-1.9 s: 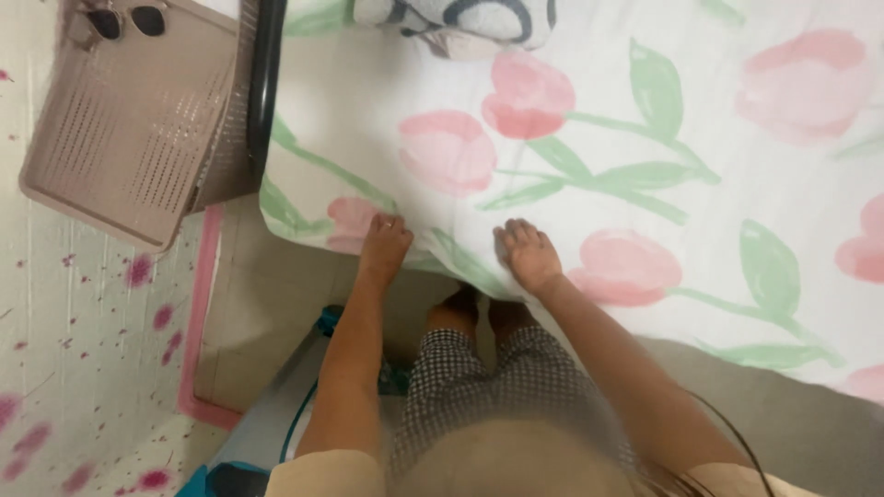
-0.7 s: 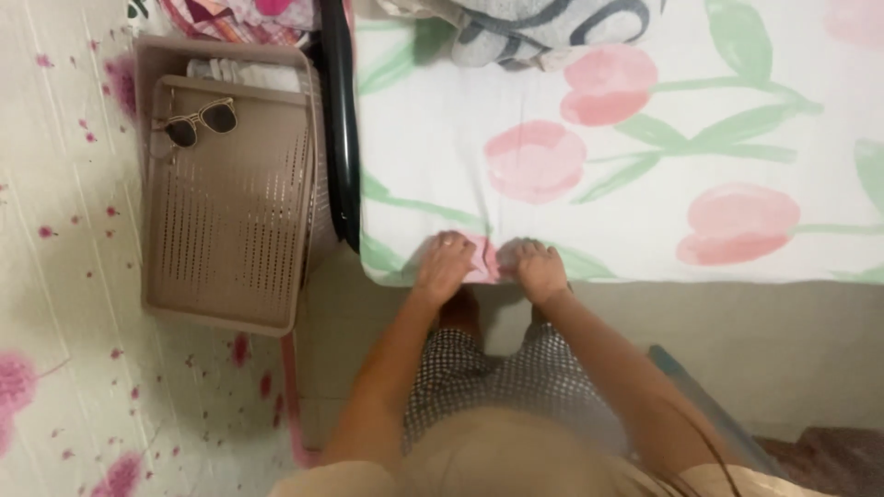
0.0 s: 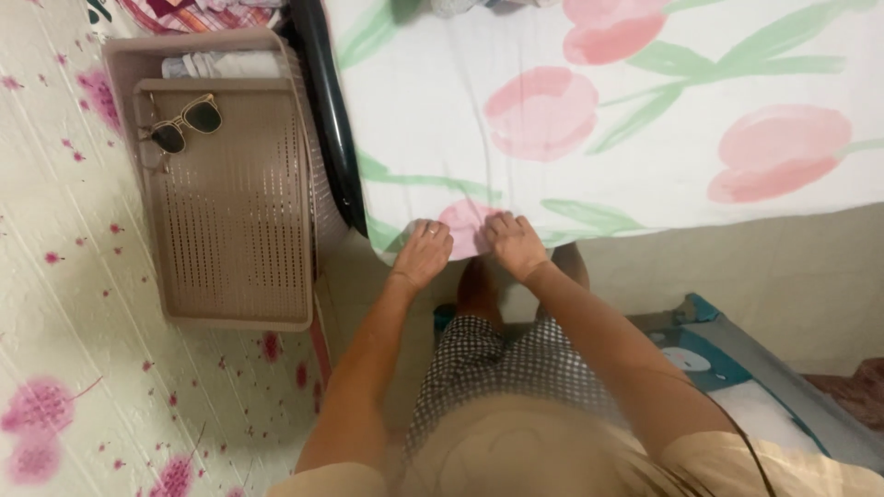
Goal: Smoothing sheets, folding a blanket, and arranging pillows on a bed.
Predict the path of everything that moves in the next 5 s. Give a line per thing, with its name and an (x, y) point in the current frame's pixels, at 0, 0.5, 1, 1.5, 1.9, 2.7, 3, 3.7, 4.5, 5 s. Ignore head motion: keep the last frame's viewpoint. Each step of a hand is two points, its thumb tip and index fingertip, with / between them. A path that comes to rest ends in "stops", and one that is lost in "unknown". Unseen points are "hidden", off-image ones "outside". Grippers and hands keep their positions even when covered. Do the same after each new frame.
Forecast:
tulip-print bed sheet: (608, 117) (593, 117) (569, 123) (583, 123) outside stops
left hand: (443, 246)/(441, 239) (431, 244)/(433, 231) (420, 244)/(420, 237) (411, 247)/(413, 239) (451, 257)/(471, 227) (483, 245)/(496, 217) (499, 259)/(523, 218) (558, 254)/(603, 195) outside outside
right hand: (495, 244)/(488, 228) (478, 247)/(476, 232) (457, 240)/(453, 229) (479, 240)/(470, 223) (563, 242)/(572, 204) (659, 319)/(675, 290) (701, 343)/(724, 318) (790, 437)/outside outside outside

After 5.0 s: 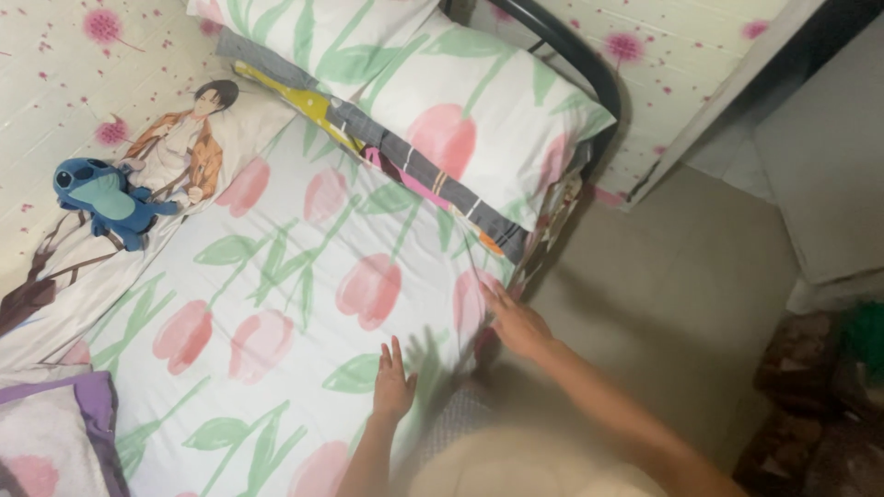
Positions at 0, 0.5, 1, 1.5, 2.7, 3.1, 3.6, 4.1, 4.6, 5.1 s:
tulip-print pillow: (311, 30) (311, 30) (311, 30) (311, 30) (311, 30) (311, 30) (371, 7) (443, 3) (444, 19) (446, 32)
left hand: (415, 374)/(389, 335) (453, 298)/(429, 261) (475, 234)/(446, 202) (523, 141)/(493, 109) (535, 95)/(514, 86) (448, 61)/(418, 33) (406, 46)/(389, 26) (459, 23)/(441, 16) (485, 56)/(459, 44) (456, 53)/(417, 62)
right hand: (494, 324)/(484, 283) (523, 230)/(517, 191) (528, 155)/(515, 116) (516, 85)/(494, 60) (497, 54)/(477, 44) (457, 40)/(440, 25) (428, 2)/outside (500, 1)/outside (455, 26)/(440, 11) outside

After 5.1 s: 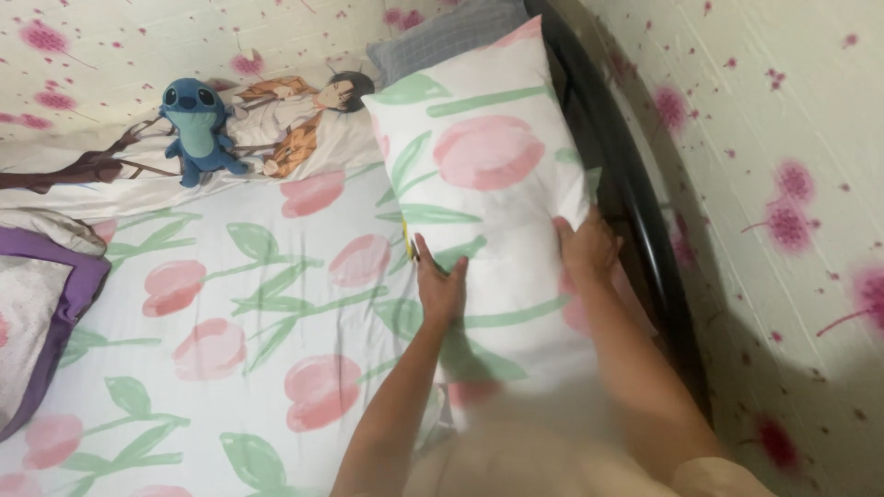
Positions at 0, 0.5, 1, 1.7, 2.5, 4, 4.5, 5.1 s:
tulip-print pillow: (497, 214) (511, 273) stops
left hand: (464, 262)/(416, 235) (462, 342)/(449, 316) (472, 257)/(454, 223) (490, 261)/(460, 226) (459, 190)/(446, 159) (454, 164)/(442, 139) (431, 177)/(410, 161) (458, 274)/(422, 252)
right hand: (559, 221)/(597, 206) (608, 301)/(617, 306) (490, 244)/(491, 206) (520, 231)/(537, 199) (474, 186)/(476, 155) (474, 159)/(479, 132) (531, 163)/(550, 144) (572, 259)/(594, 236)

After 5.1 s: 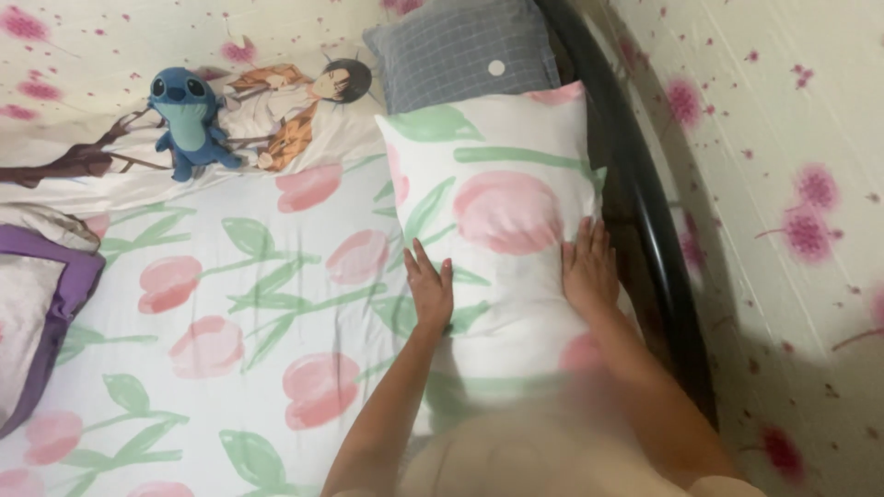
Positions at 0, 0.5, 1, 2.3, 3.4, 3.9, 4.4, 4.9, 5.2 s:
tulip-print pillow: (511, 262) (511, 262) (511, 262) (511, 262) (531, 219) (508, 141) (490, 106) (508, 122) (508, 122)
left hand: (449, 261)/(412, 240) (494, 317)/(484, 282) (513, 352)/(484, 314) (518, 365)/(500, 323) (455, 252)/(452, 236) (407, 146)/(397, 121) (468, 153)/(437, 123) (510, 218)/(493, 180) (506, 246)/(488, 211)
right hand: (564, 242)/(587, 218) (539, 300)/(542, 266) (573, 323)/(597, 289) (566, 340)/(582, 302) (580, 194)/(582, 177) (569, 59)/(556, 42) (506, 127)/(521, 95) (521, 180)/(538, 148) (520, 233)/(536, 198)

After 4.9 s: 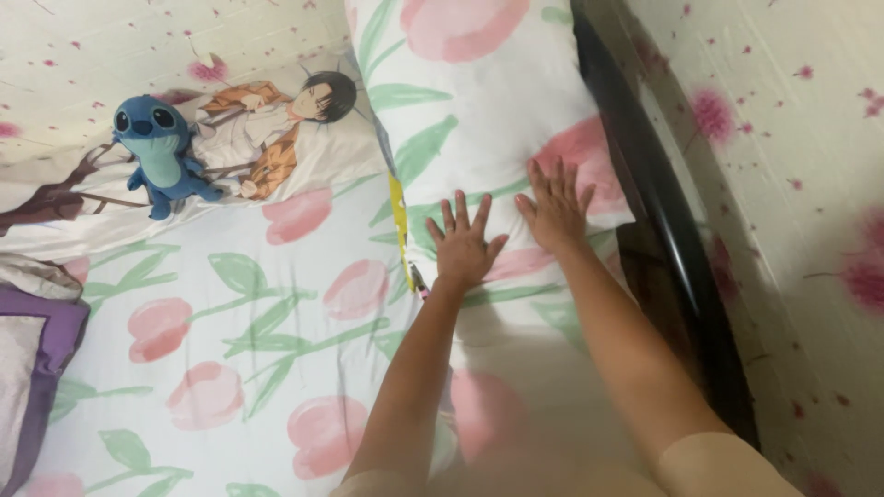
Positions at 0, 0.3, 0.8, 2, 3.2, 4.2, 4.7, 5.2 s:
tulip-print pillow: (532, 359) (532, 359) (532, 359) (532, 359) (532, 359) (532, 359) (590, 371) (534, 422)
left hand: (506, 237)/(486, 196) (503, 268)/(482, 231) (525, 392)/(518, 351) outside/(564, 454) outside/(587, 446) (534, 367)/(487, 337) (532, 373)/(500, 359) (453, 458)/(454, 449)
right hand: (517, 195)/(534, 159) (518, 255)/(534, 216) (570, 366)/(585, 330) (589, 461)/(592, 416) (619, 470)/(620, 427) (612, 324)/(653, 281) (631, 358)/(645, 351) (578, 433)/(596, 417)

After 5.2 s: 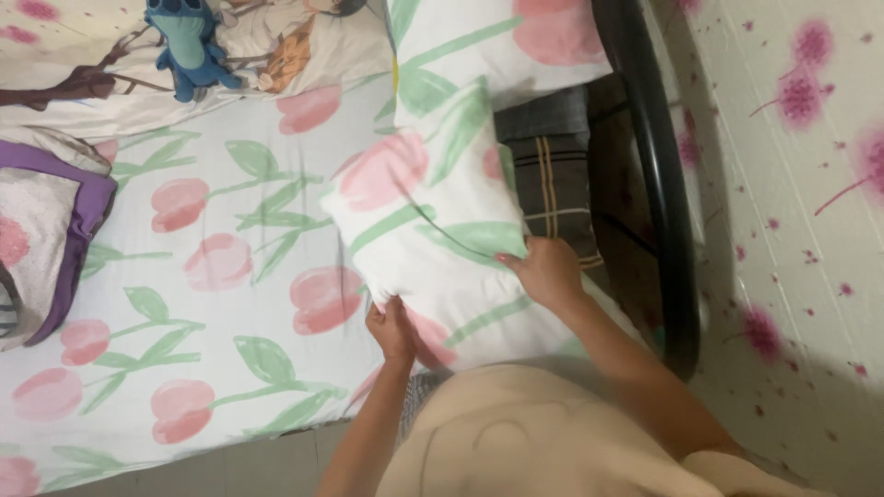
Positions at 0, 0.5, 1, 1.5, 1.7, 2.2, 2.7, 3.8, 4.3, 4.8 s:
tulip-print pillow: (463, 248) (523, 219) (526, 210) stops
left hand: (399, 295)/(402, 291) (466, 239)/(436, 217) (494, 262)/(463, 219) (498, 264)/(477, 224) (516, 282)/(517, 241) (522, 289)/(527, 246) (516, 350)/(522, 293) (516, 328)/(512, 277) (440, 351)/(454, 313) (342, 368)/(332, 330)
right hand: (499, 259)/(519, 253) (586, 209)/(608, 194) (518, 247)/(525, 212) (520, 264)/(531, 228) (518, 302)/(524, 263) (530, 302)/(534, 265) (536, 314)/(534, 280) (523, 303)/(522, 268) (500, 298)/(505, 266) (469, 310)/(469, 272)

